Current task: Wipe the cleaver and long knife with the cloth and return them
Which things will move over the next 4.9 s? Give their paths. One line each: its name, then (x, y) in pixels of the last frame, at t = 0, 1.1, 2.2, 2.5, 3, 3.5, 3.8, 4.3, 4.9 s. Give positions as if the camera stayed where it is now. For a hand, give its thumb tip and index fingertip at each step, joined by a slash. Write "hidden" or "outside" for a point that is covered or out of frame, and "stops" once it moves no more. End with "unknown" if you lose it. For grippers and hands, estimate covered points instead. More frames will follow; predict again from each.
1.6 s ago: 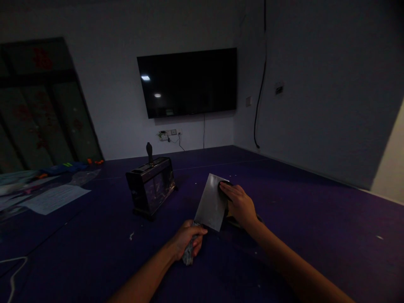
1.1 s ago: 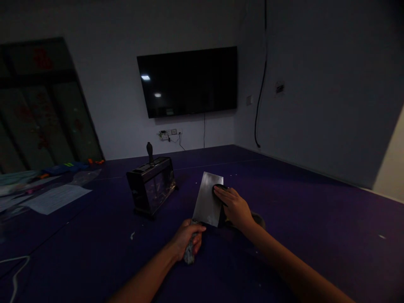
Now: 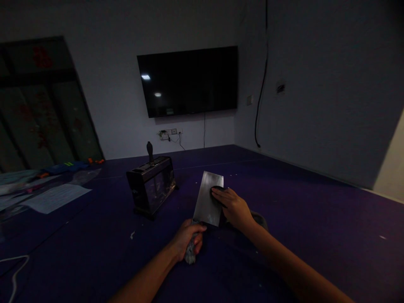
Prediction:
steel cleaver with pale handle: (205, 209) (206, 209) (208, 211) (214, 217) (213, 217) (212, 216) (213, 217) (216, 219) (211, 215)
left hand: (206, 228)/(202, 231) (206, 229)/(203, 233) (207, 231)/(204, 233) (210, 236)/(204, 238) (210, 237)/(204, 240) (209, 236)/(205, 236) (210, 236)/(205, 238) (213, 238)/(208, 242) (209, 235)/(206, 236)
right hand: (228, 207)/(210, 194) (225, 208)/(207, 198) (226, 208)/(207, 197) (232, 199)/(217, 185) (233, 201)/(216, 187) (234, 198)/(221, 186) (230, 202)/(215, 191) (234, 197)/(220, 182) (226, 206)/(209, 194)

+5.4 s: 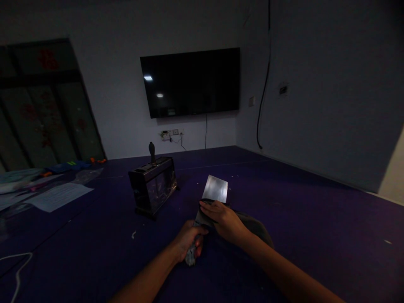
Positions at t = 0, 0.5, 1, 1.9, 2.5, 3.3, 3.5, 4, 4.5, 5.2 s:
steel cleaver with pale handle: (208, 209) (212, 216) (207, 209) (207, 213) (206, 205) (207, 204) (206, 204) (200, 205) (197, 204) (200, 204)
left hand: (207, 232)/(203, 238) (210, 236)/(205, 239) (206, 231)/(203, 235) (206, 232)/(203, 236) (205, 229)/(201, 236) (205, 230)/(203, 236) (206, 229)/(202, 238) (206, 229)/(200, 233) (202, 224)/(194, 229) (205, 229)/(199, 230)
right hand: (215, 220)/(198, 210) (229, 206)/(211, 193) (218, 218)/(199, 209) (220, 215)/(202, 203) (212, 224)/(193, 215) (211, 227)/(192, 217) (210, 228)/(191, 219) (211, 226)/(194, 222) (221, 217)/(202, 211) (215, 223)/(197, 217)

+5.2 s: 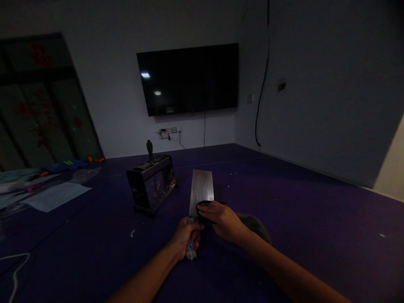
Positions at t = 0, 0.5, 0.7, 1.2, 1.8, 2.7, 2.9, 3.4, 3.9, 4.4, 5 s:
steel cleaver with pale handle: (199, 201) (200, 202) (200, 202) (203, 200) (213, 215) (205, 207) (199, 203) (191, 200) (192, 199) (178, 150) (141, 140)
dark gray and yellow cloth: (247, 226) (247, 226) (247, 226) (247, 226) (254, 222) (256, 220) (255, 221) (251, 222) stops
left hand: (204, 226)/(198, 227) (203, 226)/(199, 229) (203, 226)/(199, 230) (204, 229)/(200, 231) (210, 241)/(202, 238) (207, 230)/(200, 229) (202, 224)/(197, 226) (196, 217)/(190, 228) (198, 217)/(192, 225) (160, 159)/(158, 151) (127, 139)/(119, 129)
right hand: (213, 220)/(196, 214) (209, 224)/(194, 219) (210, 225)/(194, 219) (211, 223)/(195, 216) (230, 200)/(214, 187) (231, 200)/(218, 187) (226, 207)/(210, 195) (217, 216)/(201, 207) (218, 220)/(213, 222) (223, 210)/(219, 212) (221, 210)/(219, 213)

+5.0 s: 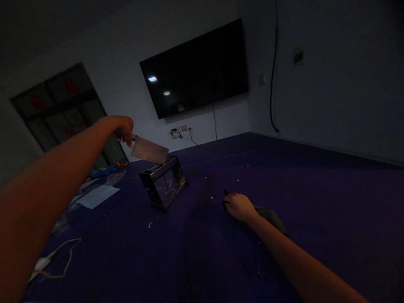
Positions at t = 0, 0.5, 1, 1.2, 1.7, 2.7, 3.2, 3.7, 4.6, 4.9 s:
steel cleaver with pale handle: (145, 148) (147, 151) (157, 149) (161, 151) (168, 162) (168, 155) stops
dark gray and yellow cloth: (263, 218) (264, 217) (264, 218) (264, 218) (264, 218) (263, 217) (258, 224) (239, 214) (231, 220) (233, 223)
long thin knife with black handle: (155, 157) (155, 157) (155, 157) (155, 157) (155, 157) (146, 132) (209, 198) (222, 203) (215, 198) (213, 198)
left hand: (135, 148)/(127, 141) (133, 150)/(131, 143) (149, 137)/(151, 137) (161, 137)/(161, 141) (169, 155)/(170, 160) (144, 112)/(140, 122) (233, 224)/(239, 220) (229, 239)/(234, 236) (223, 215)/(227, 229) (221, 215)/(224, 232)
right hand: (229, 205)/(227, 208) (229, 204)/(226, 208) (229, 205)/(227, 208) (228, 205)/(226, 208) (228, 205)/(226, 208) (228, 205)/(226, 208) (230, 199)/(228, 204) (226, 187)/(224, 198) (216, 190)/(217, 197) (222, 191)/(216, 198)

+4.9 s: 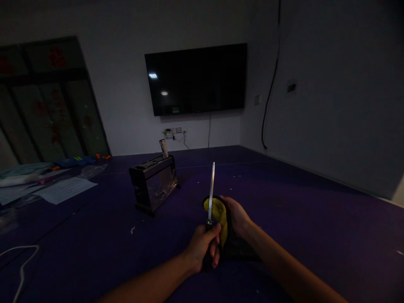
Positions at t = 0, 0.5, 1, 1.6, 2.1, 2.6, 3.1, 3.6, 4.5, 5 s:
dark gray and yellow cloth: (229, 233) (230, 242) (230, 244) (231, 245) (231, 244) (231, 245) (233, 244) (234, 241) stops
left hand: (218, 223)/(219, 242) (222, 228)/(220, 243) (223, 230)/(221, 244) (224, 230)/(220, 245) (223, 230)/(220, 244) (224, 232)/(221, 246) stops
right hand: (218, 197)/(213, 205) (211, 215)/(206, 215) (211, 218)/(208, 217) (212, 219)/(207, 219) (212, 219)/(212, 218) (212, 223)/(204, 212) (211, 219)/(204, 206) (216, 214)/(209, 198) (213, 219)/(203, 200) (216, 218)/(206, 199)

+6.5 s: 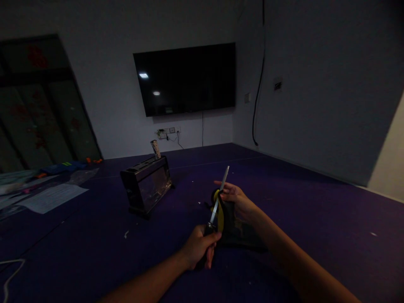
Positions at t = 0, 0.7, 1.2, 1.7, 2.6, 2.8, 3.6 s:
right hand: (219, 198)/(214, 184) (217, 204)/(210, 190) (212, 217)/(203, 201) (216, 204)/(210, 189) (225, 193)/(219, 180) (220, 200)/(212, 186) (224, 196)/(218, 182)

